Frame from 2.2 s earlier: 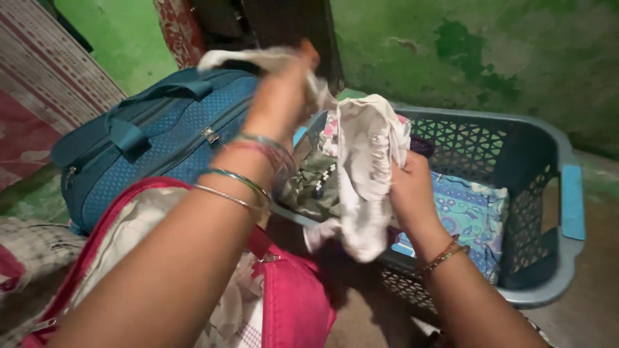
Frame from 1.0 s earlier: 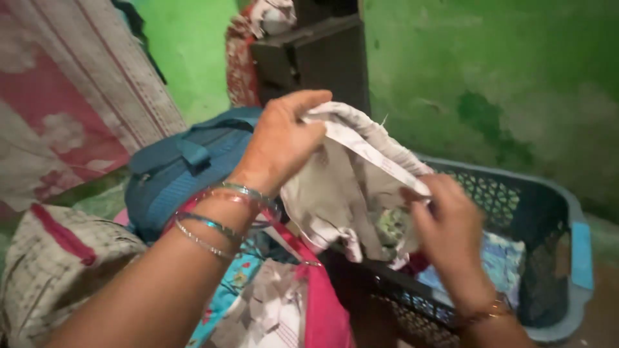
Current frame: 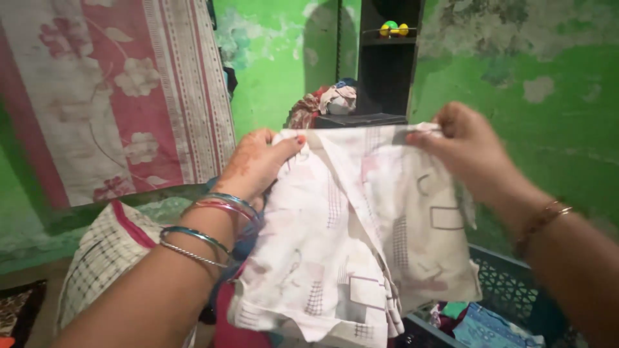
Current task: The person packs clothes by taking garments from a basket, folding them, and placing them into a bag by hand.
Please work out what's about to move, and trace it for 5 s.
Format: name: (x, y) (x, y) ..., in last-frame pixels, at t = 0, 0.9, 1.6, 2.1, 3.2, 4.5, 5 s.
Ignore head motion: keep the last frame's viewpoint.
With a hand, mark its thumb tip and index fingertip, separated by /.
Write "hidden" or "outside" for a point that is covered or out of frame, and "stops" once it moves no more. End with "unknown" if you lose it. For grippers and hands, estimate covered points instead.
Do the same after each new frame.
white patterned baby garment: (353, 227) (335, 251) outside outside (350, 344) outside outside
left hand: (299, 140)/(289, 148) (322, 204)/(326, 178) outside/(285, 336) (292, 342)/(274, 347) (266, 308)/(253, 334) (304, 304)/(301, 312) (414, 277)/(412, 273)
right hand: (410, 135)/(426, 132) (326, 219)/(322, 171) (335, 339)/(300, 309) outside outside (427, 309)/(426, 303) (437, 329)/(434, 321)

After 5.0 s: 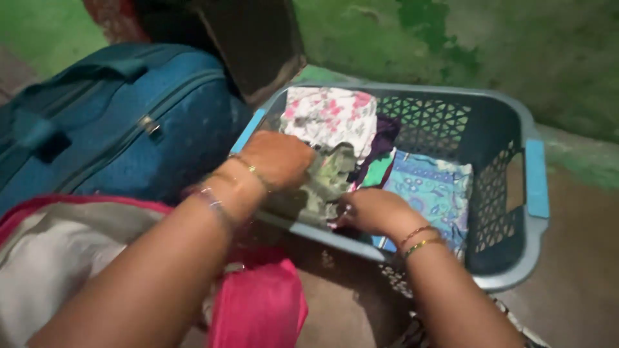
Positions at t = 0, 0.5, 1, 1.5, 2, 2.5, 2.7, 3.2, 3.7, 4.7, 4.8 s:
pink floral baby shirt: (331, 118) (331, 118) (342, 115) (396, 116) (407, 121) (361, 117) (377, 122) (367, 113) (191, 127) outside outside
left hand: (293, 177)/(294, 168) (357, 140)/(341, 110) (325, 121)/(308, 120) (398, 143)/(405, 128) (387, 140)/(389, 122) (367, 156)/(375, 125) (354, 139)/(339, 103) (268, 72)/(258, 71) outside unknown
right hand: (342, 221)/(340, 209) (353, 217)/(354, 212) (370, 197)/(367, 195) (444, 118)/(435, 118) (450, 139)/(453, 122) (395, 138)/(392, 113) (420, 112)/(420, 93) (457, 107)/(464, 88) (334, 154)/(379, 79) unknown

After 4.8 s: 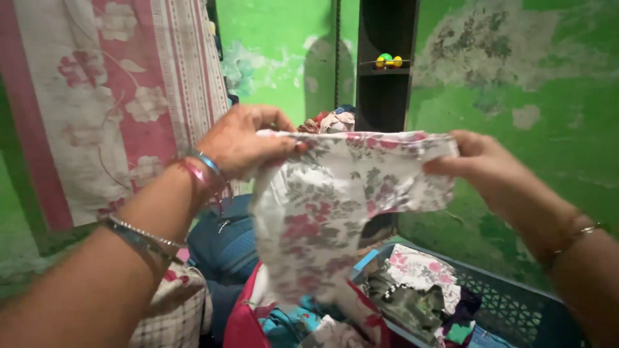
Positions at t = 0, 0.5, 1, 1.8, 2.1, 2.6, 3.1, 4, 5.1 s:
pink floral baby shirt: (327, 198) (303, 242) (309, 221) (325, 264) (320, 299) (339, 340) (321, 331) (314, 345) (319, 331)
left hand: (297, 148)/(294, 144) (312, 146)/(298, 125) (286, 104)/(288, 100) (358, 173)/(334, 123) (317, 234)/(323, 206) (351, 312)/(351, 306) outside outside (446, 297)/(446, 294)
right hand: (427, 168)/(426, 153) (347, 188)/(354, 183) (333, 190)/(339, 179) (347, 196)/(339, 191) (331, 231)/(327, 236) (377, 302)/(388, 301) (368, 316)/(368, 317) (413, 298)/(416, 313) (491, 308)/(485, 306)

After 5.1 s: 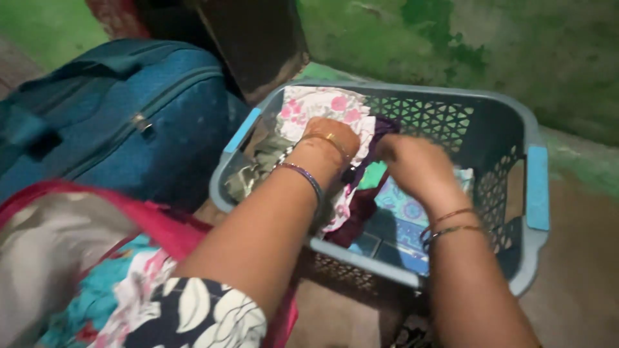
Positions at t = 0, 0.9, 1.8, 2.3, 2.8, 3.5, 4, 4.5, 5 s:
pink floral baby shorts: (324, 108) (336, 110) (220, 209) hidden hidden hidden hidden hidden outside
left hand: (339, 154)/(342, 148) (345, 122)/(344, 118) (146, 157)/(140, 92) unknown
right hand: (387, 154)/(382, 152) (390, 171)/(389, 169) (250, 212)/(244, 135) unknown

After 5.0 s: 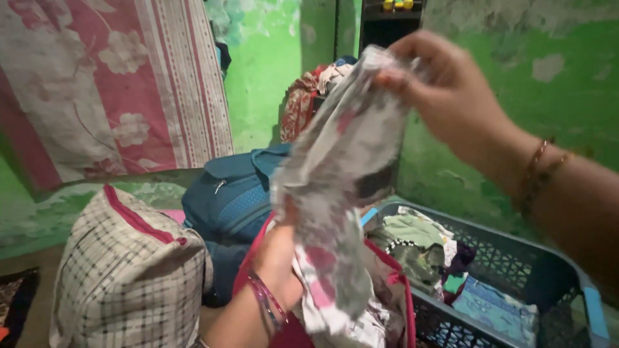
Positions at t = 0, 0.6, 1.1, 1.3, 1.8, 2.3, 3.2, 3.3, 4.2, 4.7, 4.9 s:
pink floral baby shorts: (339, 193) (300, 247) (340, 302) (357, 308) (357, 318) (351, 306) (320, 309) stops
light green baby shorts: (411, 230) (411, 230) (411, 230) (411, 230) (411, 230) (411, 230) (411, 230) (411, 230) (414, 239) (475, 246) (453, 262)
left hand: (293, 212)/(320, 209) (305, 241)/(305, 229) (341, 277)/(349, 264) (347, 323)/(353, 315) (340, 319)/(337, 304) (349, 329)/(347, 307) (372, 246)/(368, 230) (399, 233)/(396, 226) (431, 257)/(422, 251) (442, 237)/(447, 235) (440, 238)/(449, 236)
right hand: (379, 85)/(377, 72) (357, 283)/(316, 233) (374, 323)/(381, 311) outside outside (359, 339)/(364, 336) (472, 278)/(471, 278) (475, 275)/(474, 276) (475, 295)/(468, 301) (499, 267)/(514, 249) (489, 277)/(502, 260)

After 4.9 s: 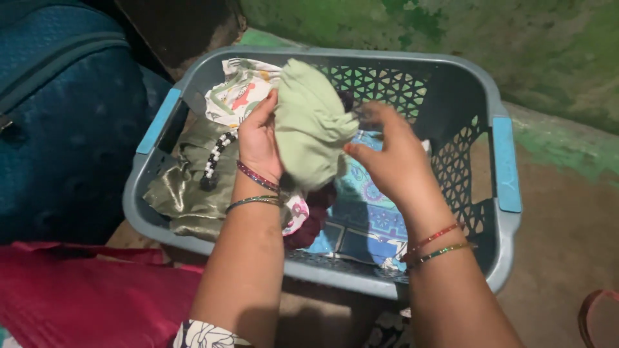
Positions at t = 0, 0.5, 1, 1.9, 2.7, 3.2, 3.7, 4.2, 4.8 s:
light green baby shorts: (309, 124) (312, 128) (374, 160) (327, 139) (299, 172) hidden hidden hidden hidden
left hand: (272, 97)/(288, 85) (271, 94)/(289, 82) (331, 111)/(341, 101) (299, 107)/(300, 102) (209, 115)/(182, 67) unknown
right hand: (349, 147)/(367, 105) (338, 152)/(353, 148) (374, 120)/(383, 117) (363, 138)/(362, 117) (410, 71)/(421, 59) unknown

